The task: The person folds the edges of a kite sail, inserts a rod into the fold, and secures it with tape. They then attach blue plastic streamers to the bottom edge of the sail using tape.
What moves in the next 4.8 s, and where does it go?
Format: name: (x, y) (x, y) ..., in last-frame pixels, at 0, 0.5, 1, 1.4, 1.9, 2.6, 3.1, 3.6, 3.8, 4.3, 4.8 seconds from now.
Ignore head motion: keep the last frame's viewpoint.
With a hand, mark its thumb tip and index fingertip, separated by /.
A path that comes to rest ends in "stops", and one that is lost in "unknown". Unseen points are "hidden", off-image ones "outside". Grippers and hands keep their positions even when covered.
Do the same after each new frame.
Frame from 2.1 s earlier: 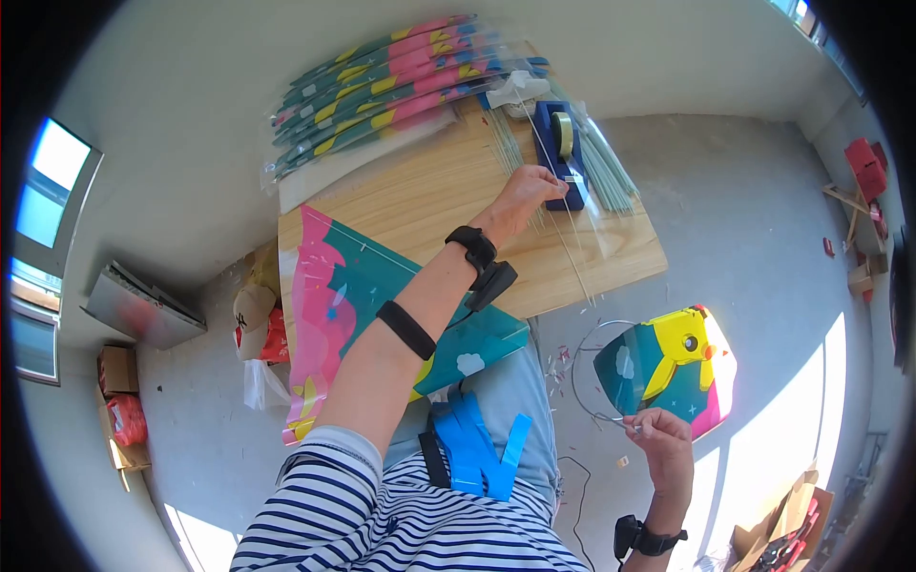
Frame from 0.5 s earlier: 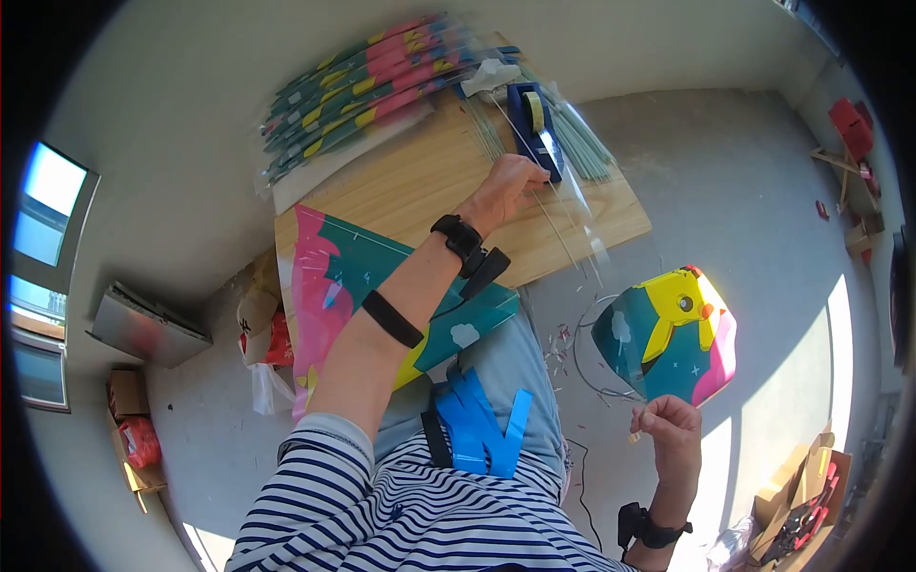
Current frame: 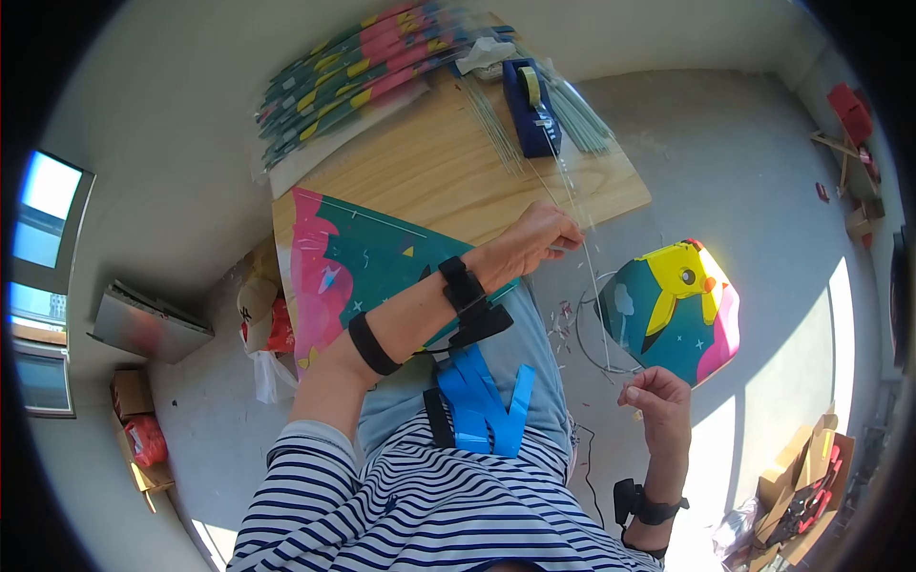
thin white rod: (584, 240) (592, 253) (577, 233) (528, 137) (539, 91) (533, 90) (533, 105) (533, 107) (533, 107) (568, 217) (581, 265)
long strip of clear tape: (598, 257) (599, 259) (600, 261) (599, 259) (590, 242) (583, 235) (584, 237) (584, 240) (584, 240) (591, 255) (597, 267)
left hand: (583, 232)/(579, 234) (588, 236)/(588, 239) (571, 216)/(572, 217) (538, 114)/(530, 118) (528, 97)/(526, 97) (515, 97)/(520, 99) (519, 105)/(523, 106) (520, 109)/(521, 116) (524, 110)/(524, 114) (556, 194)/(560, 198) (582, 254)/(576, 257)

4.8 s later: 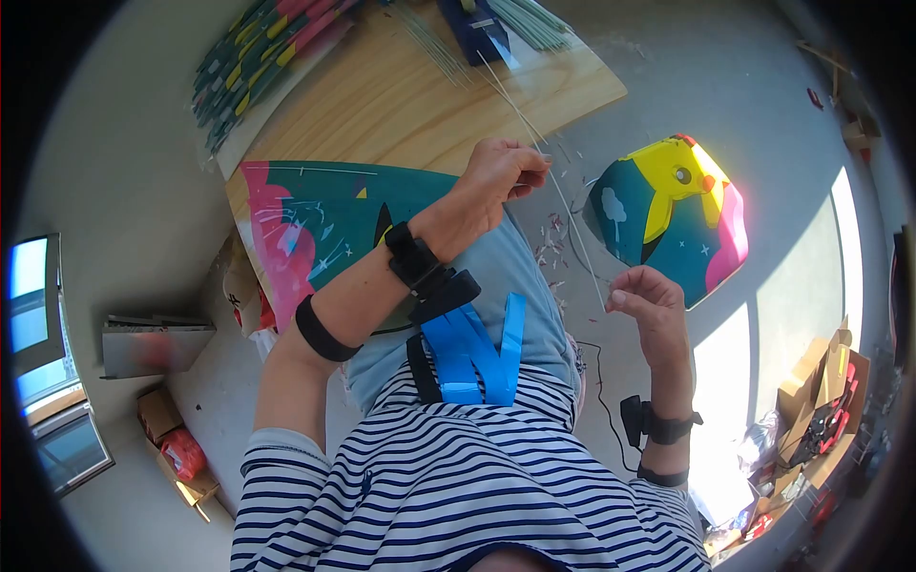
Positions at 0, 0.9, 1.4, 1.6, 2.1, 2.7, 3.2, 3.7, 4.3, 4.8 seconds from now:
thin white rod: (550, 172) (554, 160) (413, 73) (401, 64) (411, 91) stops
long strip of clear tape: (570, 172) (560, 165) (552, 146) (549, 146) (546, 151) (537, 147) (538, 148) (535, 138) (544, 141) (542, 137)
left hand: (549, 159)/(542, 164) (554, 150)/(549, 154) (409, 66)/(410, 69) (396, 61)/(395, 65) (486, 40)/(483, 48) (491, 32)/(486, 39) (490, 32)/(483, 39) (478, 33)/(476, 31) outside outside
right hand: (615, 294)/(617, 285) (613, 292)/(616, 284) (614, 293)/(616, 286) (610, 292)/(611, 287) (599, 291)/(600, 285) (602, 286)/(602, 283) (599, 287)/(601, 283) (602, 288)/(601, 283) (604, 283)/(604, 279) (596, 265)/(595, 262)

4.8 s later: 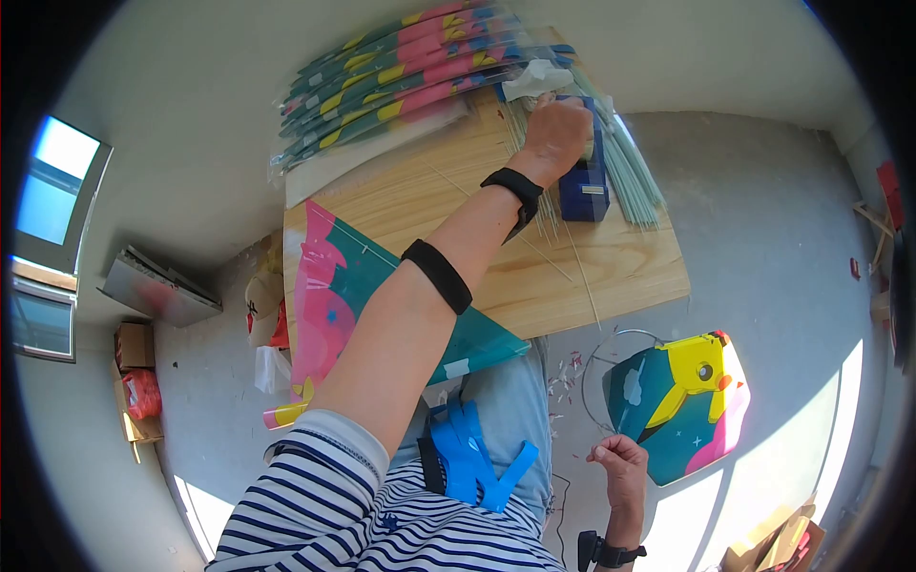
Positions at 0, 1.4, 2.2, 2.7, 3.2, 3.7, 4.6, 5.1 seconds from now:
long strip of clear tape: (601, 322) (602, 333) (595, 333) (591, 307) (326, 292) (323, 268) (358, 242) (360, 241)
left hand: (587, 129)/(579, 130) (594, 199)/(592, 201) (595, 208)/(593, 205) (564, 131)/(561, 117) (172, 202)/(172, 201) (230, 218)/(231, 212) (301, 207)/(301, 206) (306, 208)/(306, 206)
right hand: (599, 451)/(600, 447) (596, 451)/(597, 448) (589, 445)/(589, 443) (601, 438)/(603, 434) (489, 365)/(492, 358) (443, 327)/(446, 324) (437, 306)/(442, 308) (432, 302)/(438, 303)

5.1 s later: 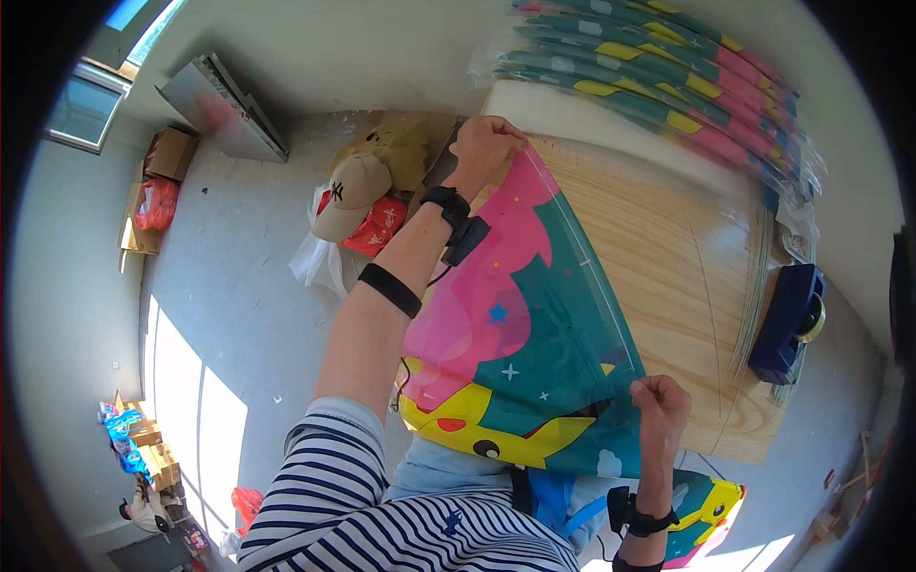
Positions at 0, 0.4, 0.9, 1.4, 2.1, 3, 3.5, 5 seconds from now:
left hand: (519, 145)/(518, 142) (520, 148)/(518, 143) (522, 148)/(517, 145) (521, 149)/(514, 147) (518, 147)/(512, 143) (517, 148)/(511, 143) (523, 151)/(513, 147) (542, 239)/(540, 169)
right hand: (638, 386)/(640, 389) (636, 384)/(640, 388) (633, 382)/(638, 386) (634, 378)/(638, 384) (637, 374)/(641, 380) (638, 372)/(649, 390) (570, 328)/(598, 271) (583, 324)/(600, 281)

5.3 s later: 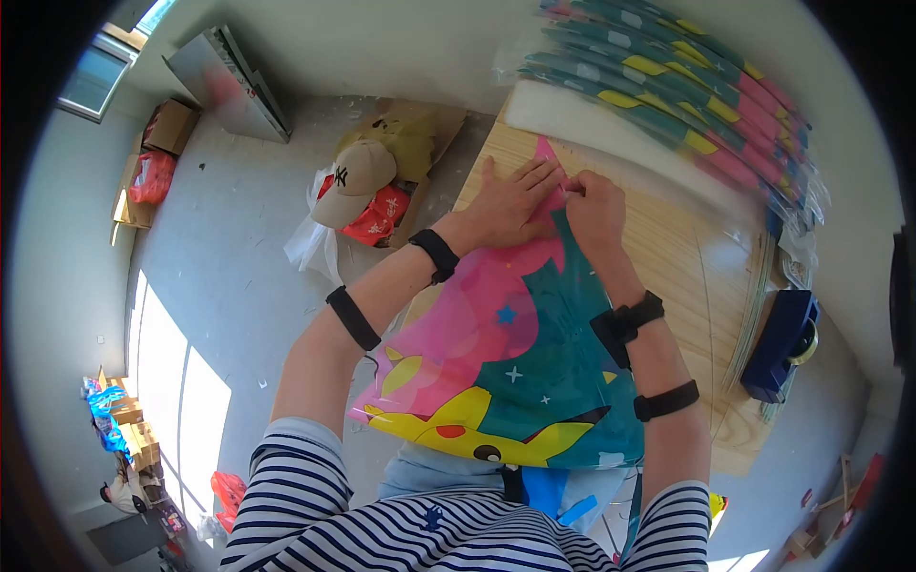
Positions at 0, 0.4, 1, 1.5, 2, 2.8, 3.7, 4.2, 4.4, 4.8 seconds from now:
short piece of clear tape: hidden hidden hidden hidden hidden (780, 391) (768, 397) (716, 377) (635, 296) (601, 266)
left hand: (550, 228)/(559, 172) (538, 213)/(558, 174) (540, 214)/(555, 174) (541, 212)/(558, 174) (560, 191)/(568, 153) (538, 493)/(561, 479) (528, 490)/(552, 475) (522, 407)/(537, 380) (529, 376)/(544, 344) (562, 340)/(577, 293)
right hand: (569, 194)/(570, 191) (562, 184)/(566, 181) (600, 257)/(602, 255) (623, 327)/(622, 325) (705, 411)/(707, 408) (791, 393)/(789, 393) (767, 396)/(765, 400) (722, 376)/(719, 380) (638, 291)/(641, 292) (613, 260)/(610, 258)

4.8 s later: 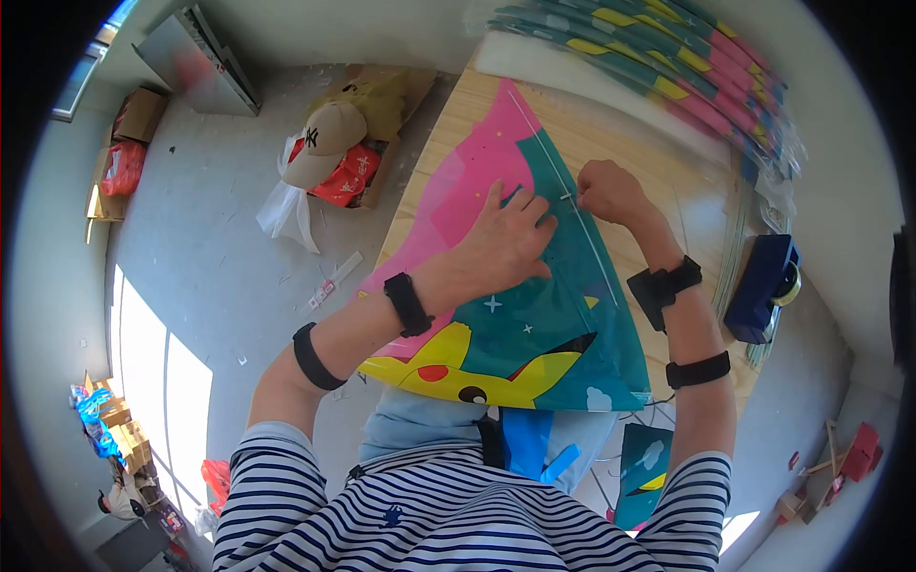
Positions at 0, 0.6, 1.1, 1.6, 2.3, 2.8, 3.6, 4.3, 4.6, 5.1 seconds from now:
short piece of clear tape: hidden hidden hidden hidden hidden (767, 337) (754, 332) (756, 329) (721, 349) (569, 195)
left hand: (539, 270)/(552, 222) (558, 260)/(563, 209) (560, 262)/(563, 210) (566, 267)/(569, 210) (550, 298)/(554, 259) (550, 312)/(554, 279) (541, 309)/(544, 280) (540, 301)/(543, 272) (499, 277)/(499, 249) (511, 235)/(522, 202)
right hand: (587, 193)/(584, 193) (583, 196)/(583, 193) (584, 198)/(591, 198) (643, 224)/(646, 221) (780, 327)/(773, 336) (782, 337)/(781, 338) (757, 339)/(754, 337) (754, 329)/(750, 334) (725, 342)/(723, 346) (580, 193)/(580, 189)

